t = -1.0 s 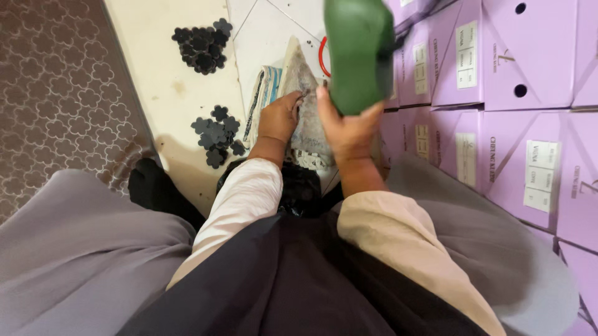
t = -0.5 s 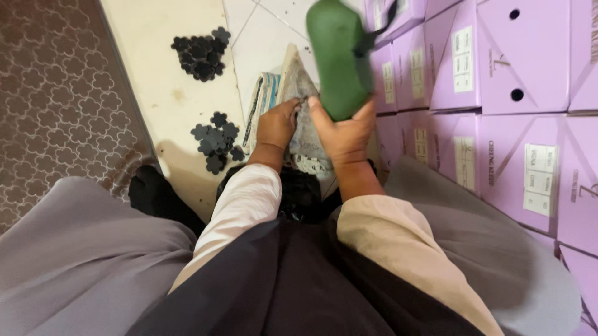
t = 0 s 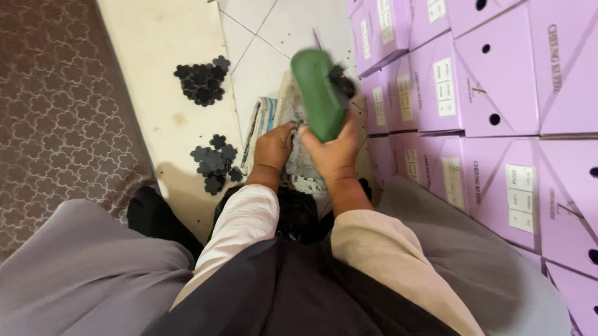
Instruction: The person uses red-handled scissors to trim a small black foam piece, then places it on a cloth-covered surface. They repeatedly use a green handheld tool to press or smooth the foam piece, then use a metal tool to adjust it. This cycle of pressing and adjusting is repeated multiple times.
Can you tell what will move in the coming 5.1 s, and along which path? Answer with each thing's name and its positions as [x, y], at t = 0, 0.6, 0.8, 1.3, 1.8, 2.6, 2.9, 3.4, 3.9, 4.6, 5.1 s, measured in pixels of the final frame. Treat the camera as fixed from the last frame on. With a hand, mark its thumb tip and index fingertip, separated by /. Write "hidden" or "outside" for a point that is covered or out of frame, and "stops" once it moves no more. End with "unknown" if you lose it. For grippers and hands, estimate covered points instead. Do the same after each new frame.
green plastic shoe last: [320, 95] [312, 96] [332, 104] [331, 84] [335, 86] [306, 128] [331, 91] [353, 135] [363, 158] stops
thin metal punch tool: hidden hidden hidden [295, 124] [296, 126] [295, 127] [295, 128] [295, 128] [294, 126] [300, 130] [298, 112]
black flower-shaped foam piece: hidden hidden hidden hidden hidden hidden hidden hidden hidden [290, 130] [284, 100]
left hand: [292, 130]/[295, 124] [290, 130]/[294, 125] [290, 129]/[293, 124] [287, 129]/[293, 122] [287, 131]/[293, 126] [287, 133]/[293, 125] [289, 132]/[293, 127] [289, 133]/[293, 127] [291, 132]/[292, 122] [286, 137]/[283, 128] [287, 106]/[282, 102]
right hand: [305, 129]/[332, 104] [303, 132]/[332, 101] [301, 136]/[326, 110] [299, 130]/[326, 106] [305, 131]/[334, 111] [301, 151]/[322, 121] [303, 134]/[338, 112] [331, 156]/[362, 141] [317, 140]/[325, 121] [304, 131]/[304, 126] [304, 122]/[307, 115]

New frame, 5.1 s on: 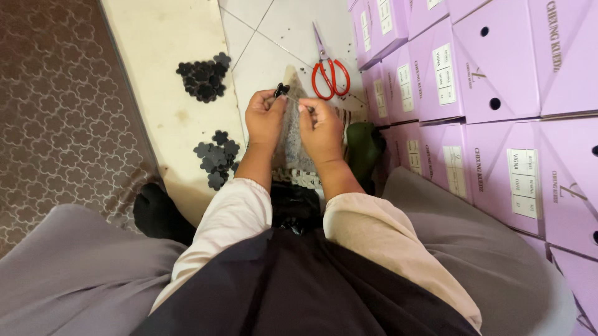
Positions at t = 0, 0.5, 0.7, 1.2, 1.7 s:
thin metal punch tool: [293, 99] [289, 95] [288, 96] [304, 112] [309, 119]
black flower-shaped foam piece: [281, 90] [280, 85] [280, 87] [241, 91] [234, 62]
left hand: [284, 95]/[279, 91] [277, 93]/[274, 88] [277, 93]/[272, 88] [240, 88]/[236, 85] [189, 130]/[185, 127]
right hand: [299, 109]/[302, 102] [297, 102]/[299, 101] [298, 98]/[293, 107] [309, 115]/[301, 125] [315, 121]/[308, 129]

